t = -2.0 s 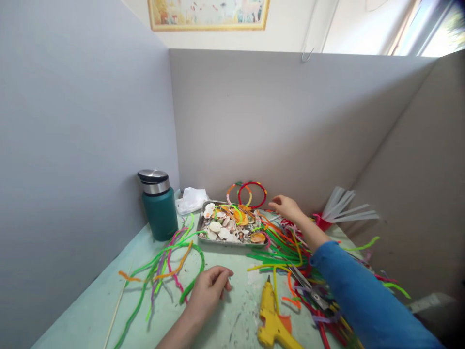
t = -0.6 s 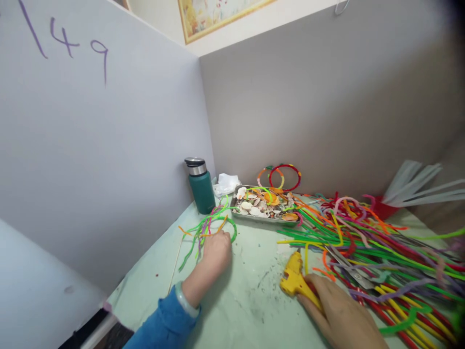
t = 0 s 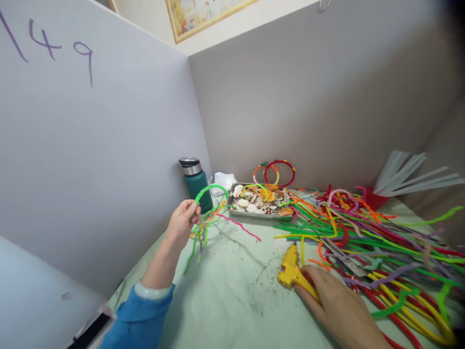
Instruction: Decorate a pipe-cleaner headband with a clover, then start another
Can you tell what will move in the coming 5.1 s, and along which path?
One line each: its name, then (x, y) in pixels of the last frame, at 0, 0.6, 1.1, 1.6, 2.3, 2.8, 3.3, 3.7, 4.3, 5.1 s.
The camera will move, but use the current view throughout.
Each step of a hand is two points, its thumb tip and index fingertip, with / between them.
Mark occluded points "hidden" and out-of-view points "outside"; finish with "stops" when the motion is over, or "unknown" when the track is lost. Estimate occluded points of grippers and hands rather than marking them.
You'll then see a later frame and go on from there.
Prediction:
yellow hot glue gun: (293, 271) (275, 264) (275, 264) (275, 264) (281, 267) (277, 262) (245, 247) (266, 227) (266, 227) (246, 232)
headband half wrapped in green: (211, 187) (204, 191) (208, 196) (256, 208) (244, 230) (260, 269) (262, 284) (263, 280) (255, 297) (255, 297)
pink pipe cleaner: (239, 225) (227, 237) (217, 249) (221, 245) stops
left hand: (199, 204)/(199, 207) (188, 206)/(192, 224) (196, 213)/(204, 224) (211, 217)/(221, 220) (235, 231)/(241, 233) (245, 264)/(250, 265) (244, 279)/(251, 279) (248, 268)/(253, 275) (261, 252)/(263, 263) (247, 259)/(251, 264)
right hand: (302, 285)/(303, 277) (277, 257)/(280, 255) (227, 221)/(226, 233) (264, 223)/(264, 236) (285, 255)/(292, 268) (295, 288)/(293, 275) (259, 261)/(261, 253) (275, 238)/(270, 235) (276, 238)/(270, 234) (254, 250)/(249, 239)

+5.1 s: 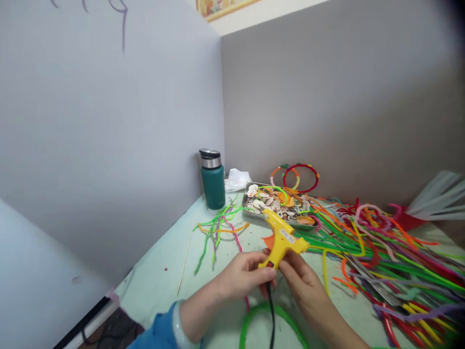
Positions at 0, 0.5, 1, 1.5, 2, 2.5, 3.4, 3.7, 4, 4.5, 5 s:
yellow hot glue gun: (280, 242) (176, 246) (160, 244) (162, 243) (169, 239) (201, 235) stops
headband half wrapped in green: (267, 307) (267, 307) (267, 307) (267, 307) (267, 307) (267, 307) (292, 303) (297, 290) (329, 286) stops
bunch of bent colored pipe cleaners: (217, 227) (212, 230) (212, 218) (210, 238) (219, 194) (381, 205) outside (404, 231) (453, 265) outside (464, 270)
pink pipe cleaner: (239, 246) (239, 246) (239, 246) (242, 273) (255, 266) outside (439, 214) (404, 247) hidden hidden hidden
bright green pipe cleaner: hidden hidden hidden hidden (209, 174) (347, 185) outside (398, 222) (318, 262) (305, 248) (294, 208)
dark green pipe cleaner: hidden hidden hidden hidden hidden hidden hidden hidden (319, 284) (283, 249) (283, 249)
left hand: (278, 271)/(277, 275) (165, 280)/(175, 278) (149, 274)/(152, 282) (151, 270)/(154, 278) (154, 265)/(155, 273) (193, 235)/(190, 234) (280, 292)/(279, 295) (291, 271)/(289, 273) (315, 245)/(316, 254) (292, 250)/(293, 260) (269, 231)/(270, 238)
right hand: (281, 261)/(272, 247) (217, 222)/(215, 221) (216, 206)/(216, 205) (216, 228)/(218, 227) (227, 196)/(236, 200) (380, 207)/(392, 215) outside (413, 204)/(393, 191) (332, 235)/(317, 224) (372, 230)/(366, 228) (359, 234)/(354, 218)

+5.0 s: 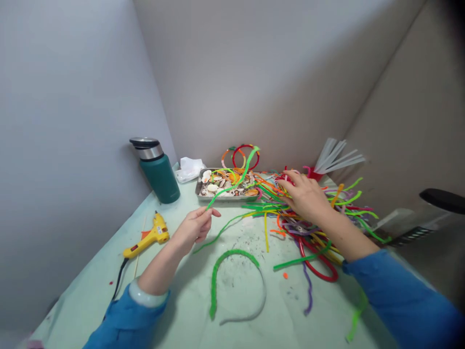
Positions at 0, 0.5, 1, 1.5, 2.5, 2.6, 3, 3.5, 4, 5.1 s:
bunch of bent colored pipe cleaners: (334, 201) (325, 205) stops
bright green pipe cleaner: (234, 184) (293, 220) (261, 212) (246, 190) (278, 211) (277, 212) (264, 217) (258, 223) (259, 240) (252, 237)
left hand: (214, 210)/(218, 216) (263, 237)/(265, 248) (247, 227)/(251, 236) (232, 215)/(237, 221) (248, 231)/(248, 239) (250, 235)/(247, 238) (252, 243)/(249, 250) (253, 240)/(254, 249) (262, 255)/(257, 260) (247, 240)/(246, 250)
right hand: (283, 194)/(280, 182) (261, 221)/(260, 238) (287, 272)/(287, 280) (257, 225)/(252, 228) (258, 223)/(261, 235) (257, 224)/(261, 237) (257, 221)/(259, 235) (252, 228)/(252, 239) (265, 216)/(259, 223) (249, 228)/(259, 241)

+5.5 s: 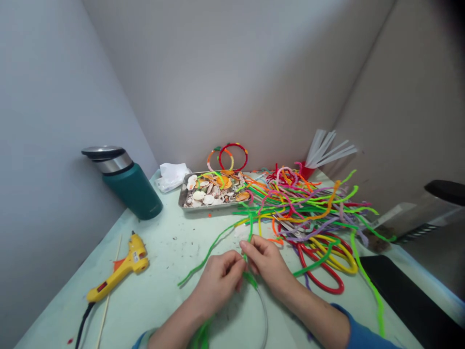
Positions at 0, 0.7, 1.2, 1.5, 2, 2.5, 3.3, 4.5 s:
headband half wrapped in green: (249, 278) (249, 278) (249, 278) (249, 278) (241, 274) (240, 264) (247, 269) (255, 294)
bright green pipe cleaner: (246, 256) (251, 271) (267, 298) (318, 292) (297, 295) (293, 292) (293, 296) (249, 256)
left hand: (244, 262)/(245, 279) (259, 275)/(252, 304) (239, 248)/(234, 253) (241, 258)/(235, 265) (249, 281)/(251, 272) (239, 265)/(243, 265) (250, 272)/(253, 276) (256, 299)/(257, 299)
right hand: (242, 240)/(251, 255) (257, 229)/(258, 244) (239, 266)/(253, 282) (254, 267)/(271, 276) (255, 250)/(259, 265) (250, 240)/(243, 247) (251, 237)/(249, 244) (254, 255)/(254, 263)

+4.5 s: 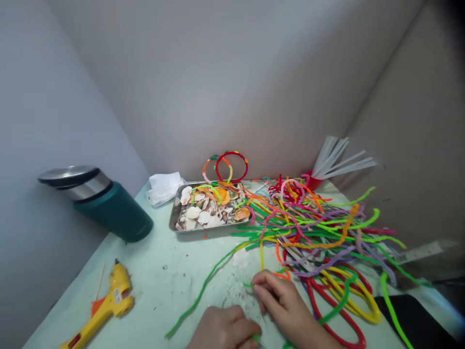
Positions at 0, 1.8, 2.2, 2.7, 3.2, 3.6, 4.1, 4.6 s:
headband half wrapped in green: (256, 337) (265, 313) (252, 286) (252, 304) (261, 301) (264, 313) (267, 335) (265, 325)
bright green pipe cleaner: (248, 286) (253, 280) (322, 347) outside outside outside outside outside
left hand: (257, 344)/(259, 340) (263, 308)/(268, 311) (256, 296)/(258, 292) (259, 301)/(255, 297) (266, 296)/(262, 292) (265, 304)/(264, 294) (271, 309)/(259, 309) (270, 318)/(266, 305)
right hand: (255, 286)/(254, 295) (259, 277)/(260, 286) (262, 287)/(263, 296) (261, 291)/(263, 297) (266, 288)/(267, 291) (269, 301)/(270, 301) (274, 319)/(276, 313) (268, 307)/(272, 304)

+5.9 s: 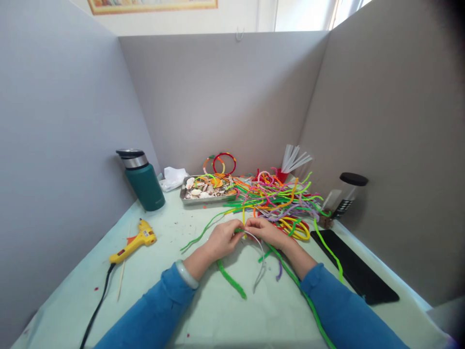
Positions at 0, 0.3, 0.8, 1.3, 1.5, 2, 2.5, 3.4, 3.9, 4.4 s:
bright green pipe cleaner: (297, 283) (298, 284) (298, 284) (297, 284) (298, 284) (298, 284) (297, 283) (271, 225) (273, 231) (273, 230)

